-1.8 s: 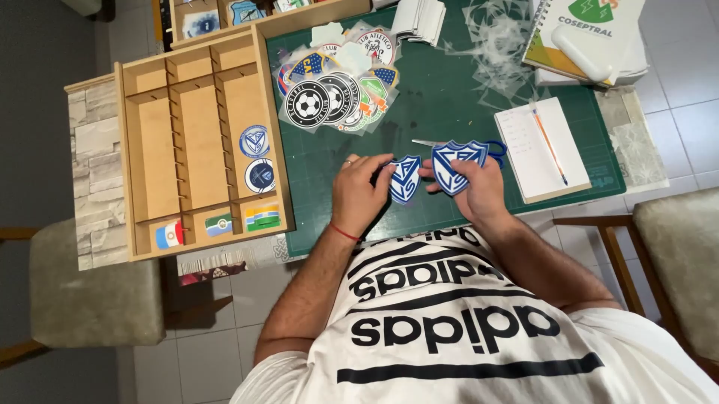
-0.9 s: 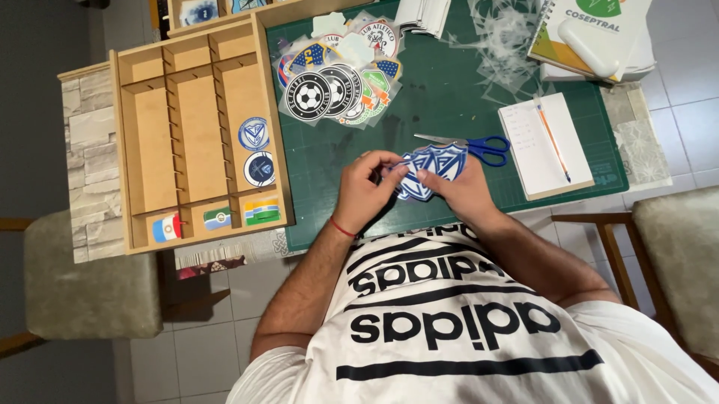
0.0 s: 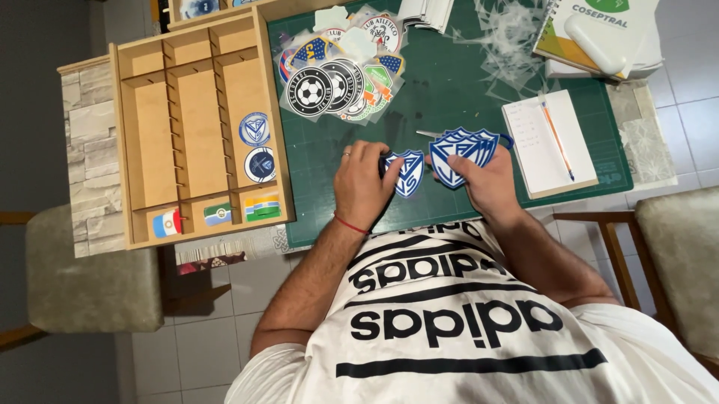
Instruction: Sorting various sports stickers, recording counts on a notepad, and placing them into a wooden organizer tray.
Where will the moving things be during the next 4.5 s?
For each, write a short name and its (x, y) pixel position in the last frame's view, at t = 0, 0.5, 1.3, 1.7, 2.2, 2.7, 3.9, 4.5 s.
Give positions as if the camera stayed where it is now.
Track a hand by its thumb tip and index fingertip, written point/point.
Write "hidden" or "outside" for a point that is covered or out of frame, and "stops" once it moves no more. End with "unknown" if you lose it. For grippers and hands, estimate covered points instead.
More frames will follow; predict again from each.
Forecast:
blue and white shield sticker stack: (462, 156) (432, 166) (467, 152) (425, 169) (476, 147) (451, 158) (453, 163) (413, 173)
left hand: (400, 160)/(385, 152) (408, 163)/(398, 159) (399, 161)/(389, 150) (410, 161)/(400, 146) (398, 162)/(396, 149) (400, 158)/(398, 150) (405, 161)/(395, 164) (407, 168)/(402, 160)
right hand: (436, 156)/(446, 158) (412, 171)/(425, 163) (453, 157)/(451, 138) (409, 171)/(416, 168) (463, 143)/(456, 134) (440, 158)/(439, 143) (450, 155)/(449, 149) (440, 165)/(444, 142)

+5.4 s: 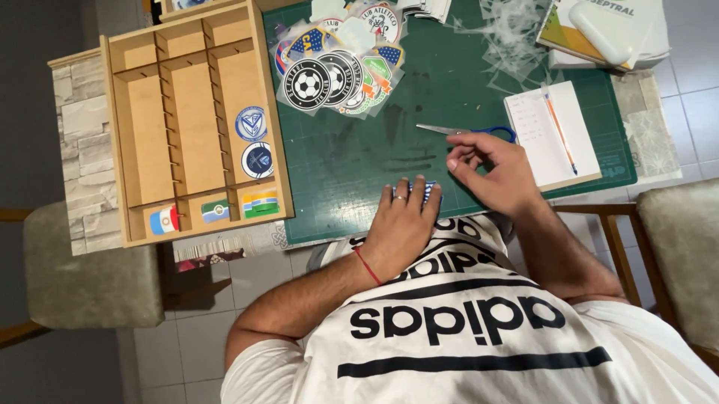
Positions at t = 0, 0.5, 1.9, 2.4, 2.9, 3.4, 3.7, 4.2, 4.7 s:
blue and white shield sticker stack: (420, 193) (430, 203) (428, 173) (428, 175) (415, 185) (233, 72) (242, 72) (250, 73) (240, 72)
left hand: (432, 222)/(435, 186) (430, 220)/(427, 182) (415, 176)/(422, 168) (416, 176)/(423, 171) (404, 183)/(413, 172) (220, 69)/(216, 52) (235, 65)/(226, 54) (217, 55)/(220, 47) (315, 97)/(324, 92)
right hand: (451, 162)/(449, 141) (454, 177)/(440, 166) (431, 185)/(434, 155) (431, 184)/(433, 167) (425, 179)/(418, 174) (430, 179)/(428, 145) (435, 183)/(433, 146) (451, 175)/(440, 165) (550, 139)/(565, 131)

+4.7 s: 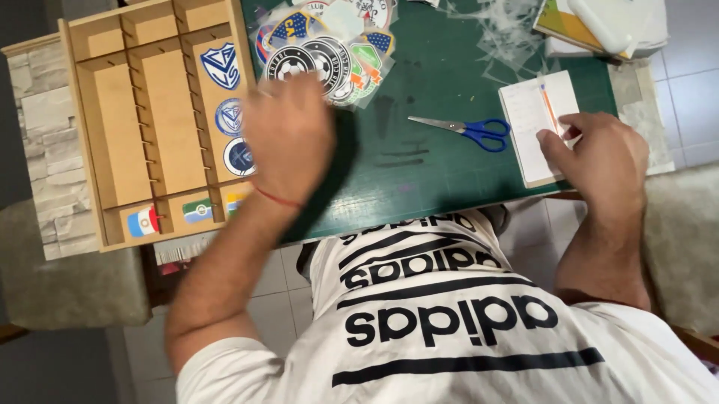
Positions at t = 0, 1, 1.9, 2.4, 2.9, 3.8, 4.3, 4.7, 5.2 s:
blue-handled scissors: (463, 128) (446, 126) (398, 123) stops
white notepad: (541, 127) (534, 124) (475, 125) stops
orange pen: (550, 110) (553, 128) (521, 130) (505, 133) (510, 132) (513, 126) (517, 124) (524, 127) (526, 126)
left hand: (301, 94)/(310, 88) (519, 187)/(515, 141) (468, 182)/(459, 157) stops
right hand: (545, 134)/(561, 124) (538, 116)/(536, 99) (469, 133)/(468, 124) (458, 141)/(456, 135) (464, 138)/(460, 133) (466, 140)/(463, 134) (471, 137)/(465, 133) (475, 138)/(471, 133) (476, 137)/(472, 132)

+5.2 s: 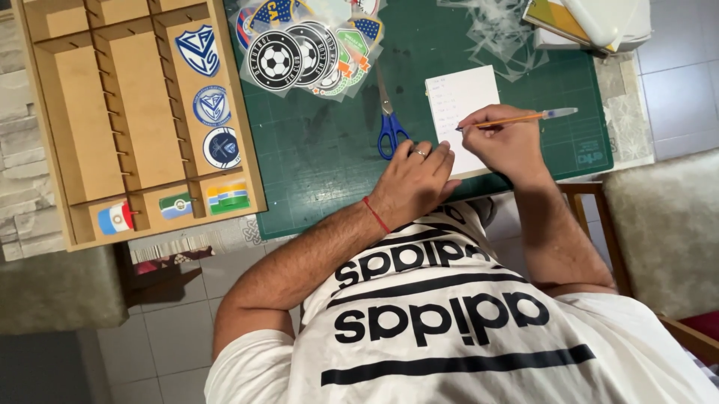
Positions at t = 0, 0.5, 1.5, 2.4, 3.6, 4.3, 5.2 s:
blue-handled scissors: (388, 114) (388, 114) (388, 114) (386, 102) (388, 113) (427, 74) (439, 72)
white notepad: (466, 119) (466, 119) (494, 137) (527, 110) stops
orange pen: (517, 119) (513, 121) (555, 144) (531, 76) (546, 86) stops
black round soccer sticker: (307, 56) (307, 56) (307, 56) hidden (299, 45) (294, 46) (421, 130)
black round soccer sticker: (274, 61) (274, 61) (274, 61) hidden (287, 59) (285, 53) (405, 151)
left hand: (459, 176)/(452, 153) (459, 176)/(452, 153) (480, 187)/(470, 172) (433, 146)/(402, 123) (317, 64)/(303, 55) (294, 72)/(292, 45) (381, 140)/(365, 122)
right hand: (466, 130)/(462, 124) (465, 130)/(461, 124) (540, 110)/(538, 90) (504, 112)/(542, 88) (387, 164)/(376, 148) (440, 114)/(434, 100) (415, 141)/(420, 115)

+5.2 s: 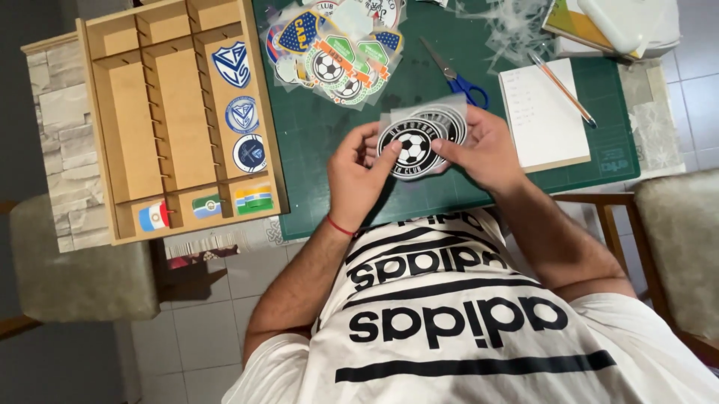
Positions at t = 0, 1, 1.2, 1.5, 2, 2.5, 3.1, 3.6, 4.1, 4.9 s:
black round soccer sticker: (435, 132) (462, 111) (452, 117) (452, 117) (461, 115) (436, 130) (439, 147) (412, 151) (398, 135) (387, 112)
black round soccer sticker: (412, 149) (404, 169) stops
left hand: (396, 143)/(381, 126) (387, 157)/(372, 134) (402, 144)/(392, 129) (402, 154)/(386, 123) (392, 163)/(386, 130) (388, 147)/(388, 136) (391, 152)/(393, 136) (403, 151)/(399, 149) (382, 146)/(385, 139) (377, 125)/(373, 112)
right hand: (429, 144)/(435, 118) (455, 132)/(468, 107) (442, 142)/(456, 110) (445, 125)/(457, 108) (466, 125)/(472, 99) (445, 143)/(445, 113) (447, 140)/(444, 135) (435, 153)/(432, 134) (460, 121)/(451, 90) (468, 114)/(488, 102)

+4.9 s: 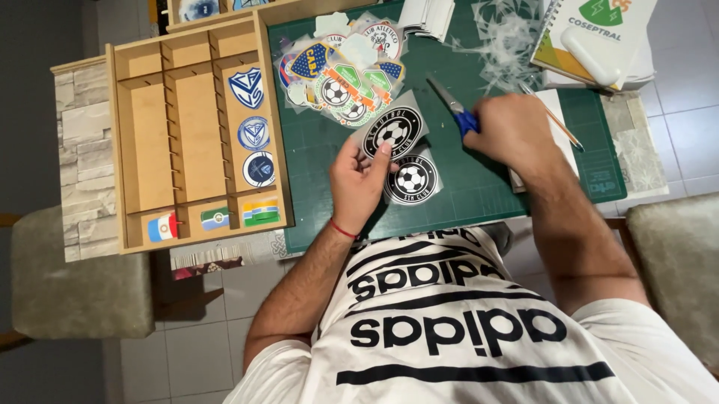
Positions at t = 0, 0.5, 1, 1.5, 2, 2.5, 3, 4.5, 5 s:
blue-handled scissors: (458, 110) (472, 146) (473, 114) (467, 118) (462, 127) (462, 128) (453, 115) stops
black round soccer sticker: (392, 132) (387, 135) (423, 151) (423, 157) (413, 182) stops
left hand: (383, 143)/(379, 132) (385, 145)/(375, 139) (379, 152)/(392, 150) (395, 163)/(394, 151) (398, 187)/(383, 157) (429, 221)/(413, 148) (426, 213)/(399, 148) (427, 217)/(396, 144) (409, 182)/(396, 161)
right hand: (466, 137)/(485, 127) (464, 179)/(463, 137) (442, 153)/(459, 128) (439, 160)/(455, 131) (472, 155)/(477, 139) (473, 149)/(475, 151) (423, 180)/(419, 146) (424, 188)/(418, 157) (432, 186)/(426, 168)

